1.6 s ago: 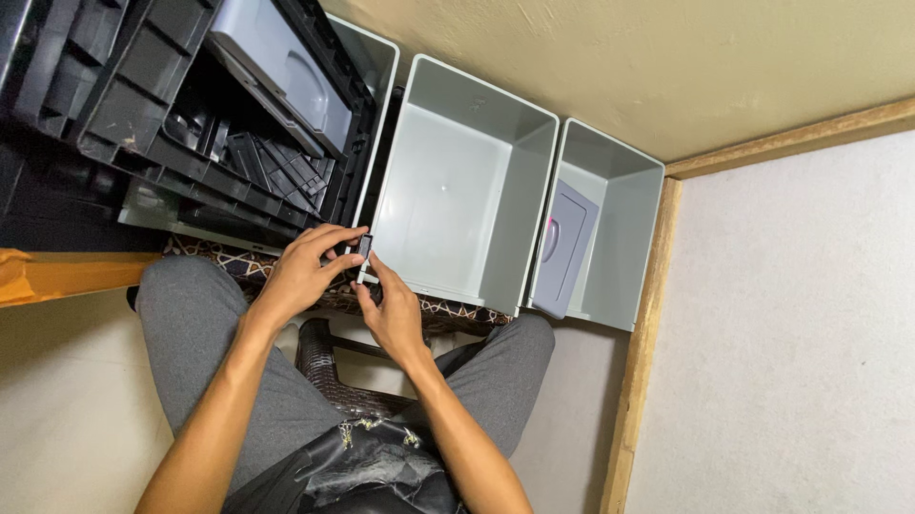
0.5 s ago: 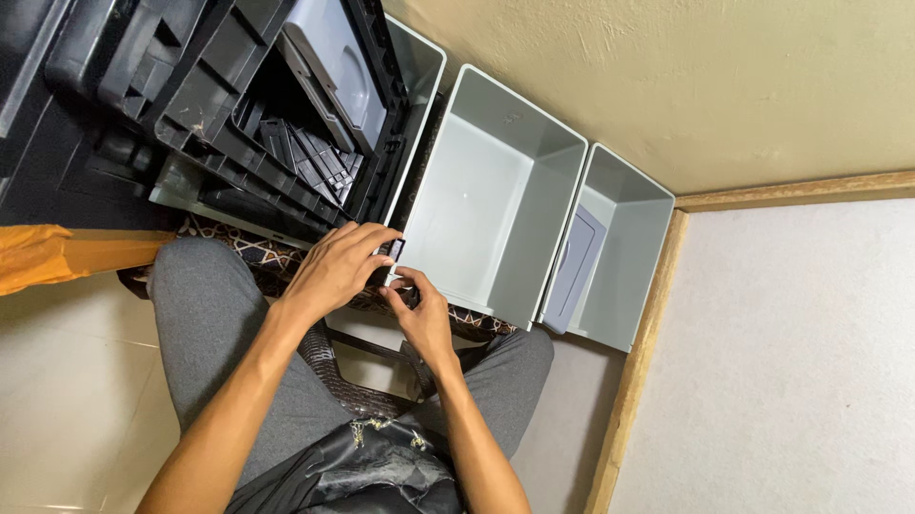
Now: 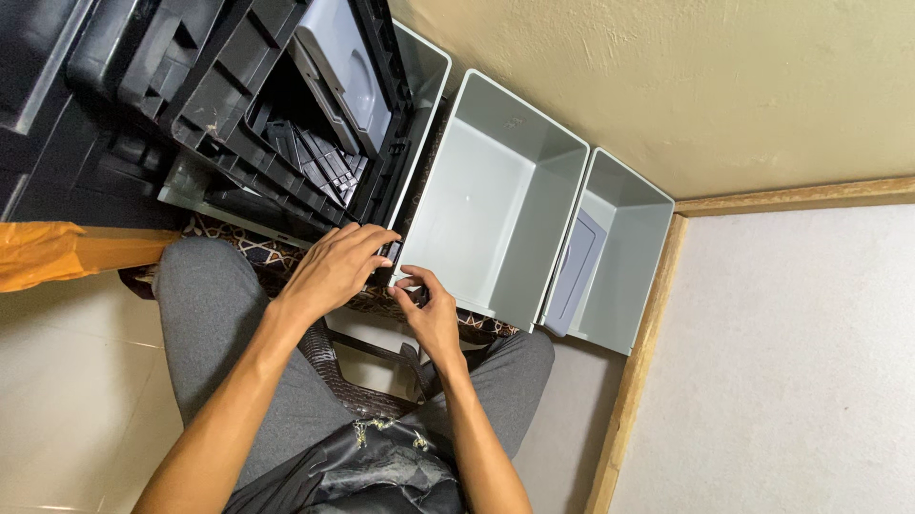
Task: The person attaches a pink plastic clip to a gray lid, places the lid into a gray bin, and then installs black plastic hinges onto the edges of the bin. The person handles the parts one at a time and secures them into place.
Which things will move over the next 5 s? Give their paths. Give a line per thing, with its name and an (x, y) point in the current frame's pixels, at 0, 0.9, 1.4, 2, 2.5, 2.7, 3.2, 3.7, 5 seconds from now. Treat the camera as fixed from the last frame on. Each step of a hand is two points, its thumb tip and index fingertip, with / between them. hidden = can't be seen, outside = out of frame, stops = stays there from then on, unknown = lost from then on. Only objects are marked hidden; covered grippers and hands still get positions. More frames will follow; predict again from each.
black plastic hinge strip: (389, 257) (387, 250) (389, 244) (401, 242) (400, 246) (397, 246) (393, 247) (394, 251) (391, 257)
black plastic hinge strip: (419, 297) (436, 296) (440, 297) (438, 298) (436, 293) (437, 289) (438, 290) (436, 289) (469, 292)
left hand: (385, 260)/(391, 233) (383, 265)/(387, 229) (383, 261)/(392, 219) (399, 250)/(404, 219) (396, 256)/(399, 226) (391, 257)/(396, 228) (388, 254)/(395, 229) (389, 260)/(396, 233) (371, 285)/(369, 271)
right hand: (393, 290)/(402, 268) (412, 286)/(416, 268) (416, 289)/(418, 271) (413, 288)/(416, 272) (412, 282)/(415, 268) (411, 280)/(414, 265) (413, 278)/(416, 263) (408, 276)/(414, 254) (387, 268)/(397, 234)

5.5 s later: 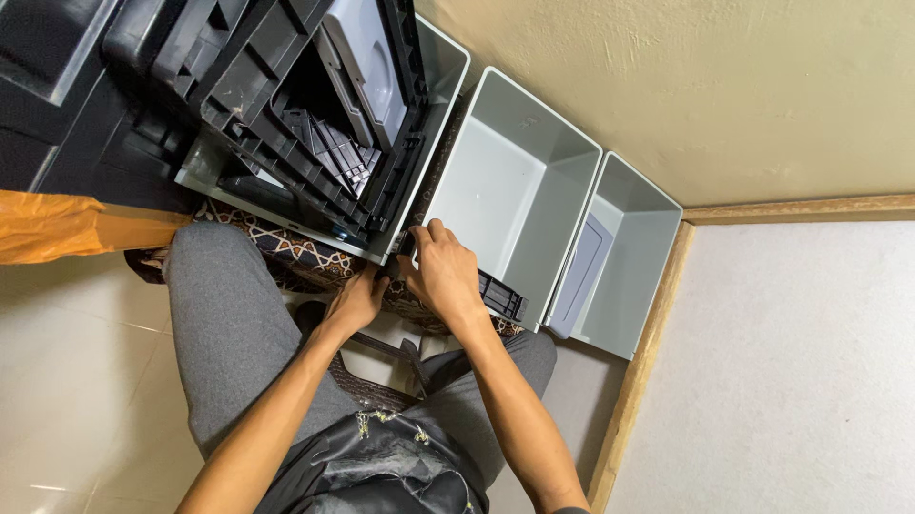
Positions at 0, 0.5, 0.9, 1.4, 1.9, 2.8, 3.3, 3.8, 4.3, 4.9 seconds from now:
black plastic hinge strip: (402, 250) (403, 250) (402, 252) (402, 249) (401, 248) (401, 249) (412, 249) (411, 245) (431, 247) (431, 247)
black plastic hinge strip: (483, 288) (469, 291) (432, 264) (425, 266) hidden hidden hidden (465, 278) (514, 338) (513, 353)
left hand: (383, 279)/(378, 264) (386, 277)/(380, 272) (385, 277)/(379, 276) (385, 277)/(378, 265) (385, 277)/(379, 266) (384, 283)/(376, 261) (392, 267)/(397, 240) (396, 268)/(389, 239) (399, 279)/(392, 248) (495, 371)/(490, 347)
right hand: (403, 259)/(419, 228) (398, 265)/(414, 226) (399, 263)/(417, 229) (403, 261)/(421, 231) (404, 259)/(422, 234) (400, 260)/(422, 236) (405, 259)/(422, 229) (443, 267)/(449, 250) (541, 319)/(549, 287) (561, 355)/(562, 319)

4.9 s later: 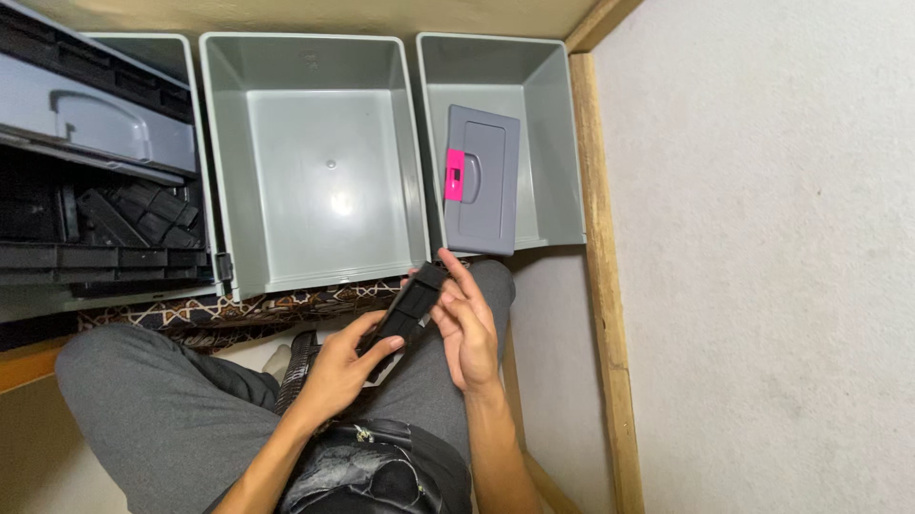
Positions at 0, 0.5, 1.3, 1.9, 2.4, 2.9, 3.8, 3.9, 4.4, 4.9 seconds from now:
black plastic hinge strip: (405, 317) (395, 330) (375, 331) (365, 327) (383, 307) (480, 274) (421, 243) stops
left hand: (399, 342)/(397, 317) (400, 349)/(400, 331) (377, 350)/(391, 327) (344, 335)/(376, 318) (368, 296)/(366, 318) (387, 286)/(399, 305) (355, 285)/(362, 301) (355, 286)/(362, 301) (359, 284)/(364, 299) (383, 270)/(381, 274)
right hand: (444, 297)/(442, 254) (425, 295)/(417, 261) (389, 304)/(388, 261) (371, 300)/(391, 256) (408, 372)/(363, 349) (493, 305)/(497, 268) (416, 260)/(417, 221) stops

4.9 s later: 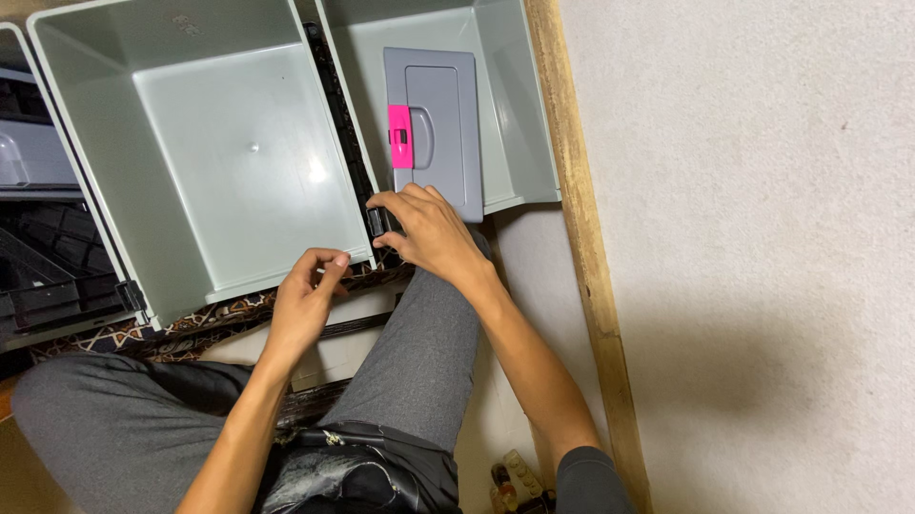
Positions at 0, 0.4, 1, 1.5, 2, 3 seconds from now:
left hand: (344, 260)/(347, 261) (361, 247)/(362, 234) (371, 242)/(363, 228) (370, 239)/(366, 232) (360, 243)/(356, 235) (357, 242)/(354, 226)

